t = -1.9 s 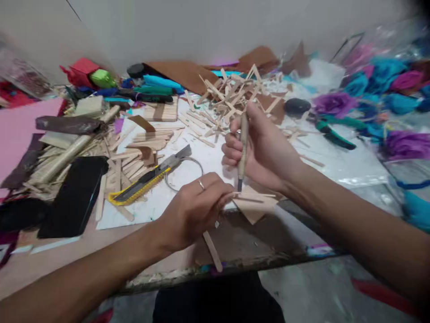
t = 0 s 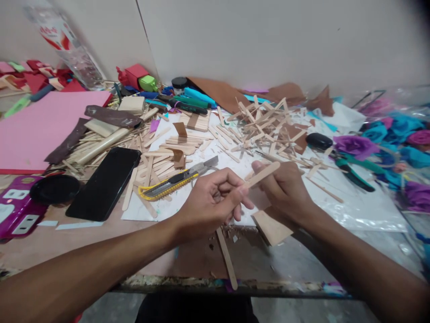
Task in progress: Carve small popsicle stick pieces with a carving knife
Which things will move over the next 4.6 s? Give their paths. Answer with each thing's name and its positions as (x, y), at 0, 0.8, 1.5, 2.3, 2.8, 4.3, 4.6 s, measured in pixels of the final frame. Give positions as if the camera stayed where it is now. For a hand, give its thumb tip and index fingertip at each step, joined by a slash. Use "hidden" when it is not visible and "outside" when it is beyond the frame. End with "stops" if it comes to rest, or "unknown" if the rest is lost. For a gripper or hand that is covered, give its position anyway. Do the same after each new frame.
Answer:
wooden-handled carving knife: hidden (289, 143) (283, 174) (277, 179) (296, 158) (296, 202) (364, 193)
popsicle stick: (259, 176) (252, 176) (255, 177) (253, 180) (258, 197) (256, 201) (256, 198)
small square wooden board: (275, 224) (275, 224) (275, 224) (275, 224) (275, 224) (270, 207) (263, 207)
left hand: (252, 188)/(243, 196) (250, 185)/(244, 190) (255, 189)/(247, 196) (249, 188)/(246, 197) (251, 199)/(251, 207) (249, 205)/(251, 205) (247, 211)/(247, 207)
right hand: (254, 165)/(268, 193) (272, 151)/(264, 159) (250, 184)/(253, 189) (246, 186)/(252, 193) (264, 164)/(264, 169) (271, 217)/(262, 192) (323, 172)/(281, 190)

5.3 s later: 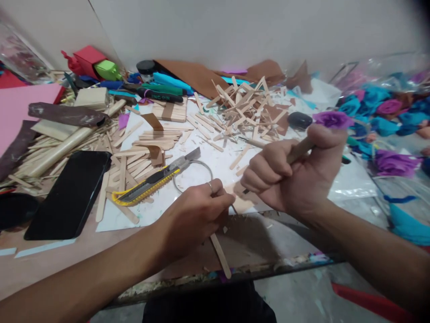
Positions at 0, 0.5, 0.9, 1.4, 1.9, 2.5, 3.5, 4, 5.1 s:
wooden-handled carving knife: (292, 156) (285, 169) (283, 162) (281, 163) (255, 158) (287, 160) (268, 178) (286, 169) (298, 161)
popsicle stick: (240, 194) (239, 199) (239, 199) (239, 200) (238, 201) (238, 191) (232, 202) (238, 195) (239, 202)
right hand: (366, 84)/(297, 173) (295, 133)/(291, 184) (305, 118)/(288, 183) (302, 120)/(283, 183) (256, 97)/(260, 168) (341, 85)/(299, 164) (264, 167)/(282, 185) (296, 135)/(295, 174) (322, 103)/(301, 178)

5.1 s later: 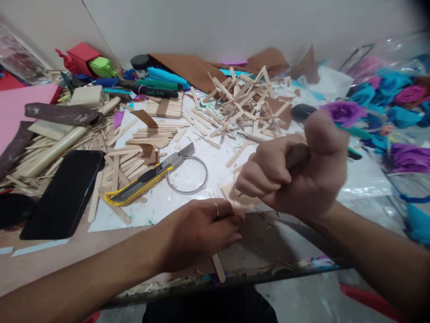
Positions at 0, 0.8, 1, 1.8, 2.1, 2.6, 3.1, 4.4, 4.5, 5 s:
wooden-handled carving knife: (292, 159) (302, 175) (302, 176) (302, 182) (296, 188) (298, 175) (310, 179) (298, 180) (293, 175) (326, 158)
popsicle stick: (235, 203) (240, 207) (240, 208) (240, 208) (240, 210) (239, 208) (240, 209) (239, 207) (240, 208) (233, 195)
left hand: (242, 224)/(237, 231) (238, 241)/(245, 219) (240, 241)/(242, 223) (240, 239)/(242, 224) (241, 240)/(245, 225) (243, 242)/(251, 222) (241, 242)/(247, 222) (244, 242)/(247, 224) (244, 241)/(251, 226) (235, 216)/(239, 193)
right hand: (319, 86)/(298, 178) (299, 161)/(315, 186) (308, 166)/(316, 183) (290, 183)/(310, 183) (288, 196)/(308, 187) (305, 173)/(300, 183) (324, 167)/(322, 178) (276, 159)/(309, 178) (274, 161)/(305, 177) (362, 108)/(325, 173)

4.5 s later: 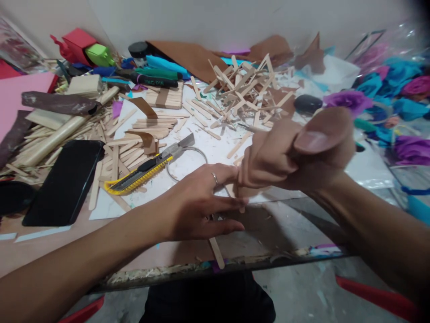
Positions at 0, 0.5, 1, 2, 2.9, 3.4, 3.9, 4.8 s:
wooden-handled carving knife: (293, 158) (327, 139) (331, 107) (246, 158) (258, 180) (285, 143) (270, 173) (257, 164)
popsicle stick: (239, 197) (232, 184) (230, 172) (221, 167) (215, 161) (212, 180) (213, 162) (217, 167)
left hand: (243, 230)/(250, 215) (234, 205)/(238, 183) (221, 177)/(225, 168) (222, 171)/(220, 176) (208, 169)/(212, 166) (212, 185)/(209, 188) (218, 163)/(214, 165) (221, 172)/(219, 178)

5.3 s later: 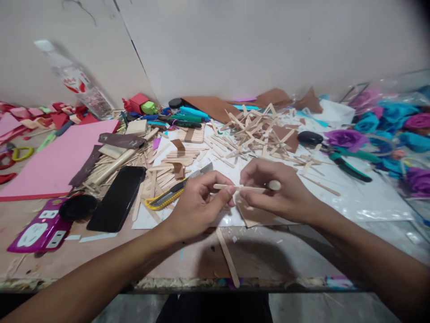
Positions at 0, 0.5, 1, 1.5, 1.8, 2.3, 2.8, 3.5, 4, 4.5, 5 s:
wooden-handled carving knife: (273, 186) (273, 185) (276, 183) (282, 185) (282, 184) (272, 193) (271, 190) (270, 187) (271, 182) (275, 189) (290, 217)
popsicle stick: (239, 188) (240, 190) (240, 188) (244, 192) (242, 189) (235, 186) (232, 186) (238, 189) (240, 186) (241, 186) (243, 196)
left hand: (240, 189)/(235, 196) (243, 190)/(237, 198) (239, 185)/(235, 195) (244, 188)/(238, 198) (240, 185)/(236, 194) (237, 182)/(234, 192) (234, 190)/(233, 195) (236, 198)/(235, 202) (240, 192)/(238, 198) (236, 195)/(239, 195) (227, 210)/(247, 197)
right hand: (241, 193)/(247, 192) (239, 195)/(245, 195) (237, 192)/(244, 195) (243, 194)/(248, 197) (239, 190)/(247, 193) (242, 190)/(240, 186) (240, 189)/(240, 189) (242, 189)/(244, 194) (242, 187)/(244, 191) (244, 189)/(247, 191) (247, 200)/(242, 202)

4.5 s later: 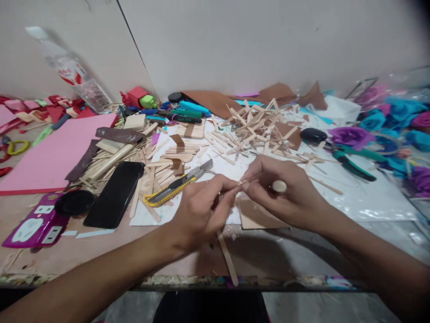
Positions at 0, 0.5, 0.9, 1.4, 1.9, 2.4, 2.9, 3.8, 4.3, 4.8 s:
wooden-handled carving knife: (277, 187) (293, 217) (293, 228) (292, 225) (297, 224) (293, 222) (289, 216) (283, 206) (280, 182) (274, 186)
popsicle stick: (242, 184) (244, 194) (247, 200) (245, 197) (245, 199) (246, 200) (240, 204) (238, 197) (243, 185) (244, 183)
left hand: (236, 193)/(240, 193) (227, 208)/(248, 195) (234, 218)/(257, 209) (234, 209)/(245, 202) (241, 203)/(230, 209) (241, 207)/(243, 207) (238, 213)/(237, 215) (242, 206)/(241, 195) (247, 194)/(242, 196) (246, 194)/(240, 191)
right hand: (245, 187)/(248, 189) (248, 199)/(243, 200) (246, 208)/(245, 212) (248, 202)/(245, 206) (256, 198)/(248, 205) (253, 203)/(247, 206) (252, 202)/(251, 210) (250, 202)/(252, 203) (242, 190)/(241, 183) (240, 191)/(241, 183)

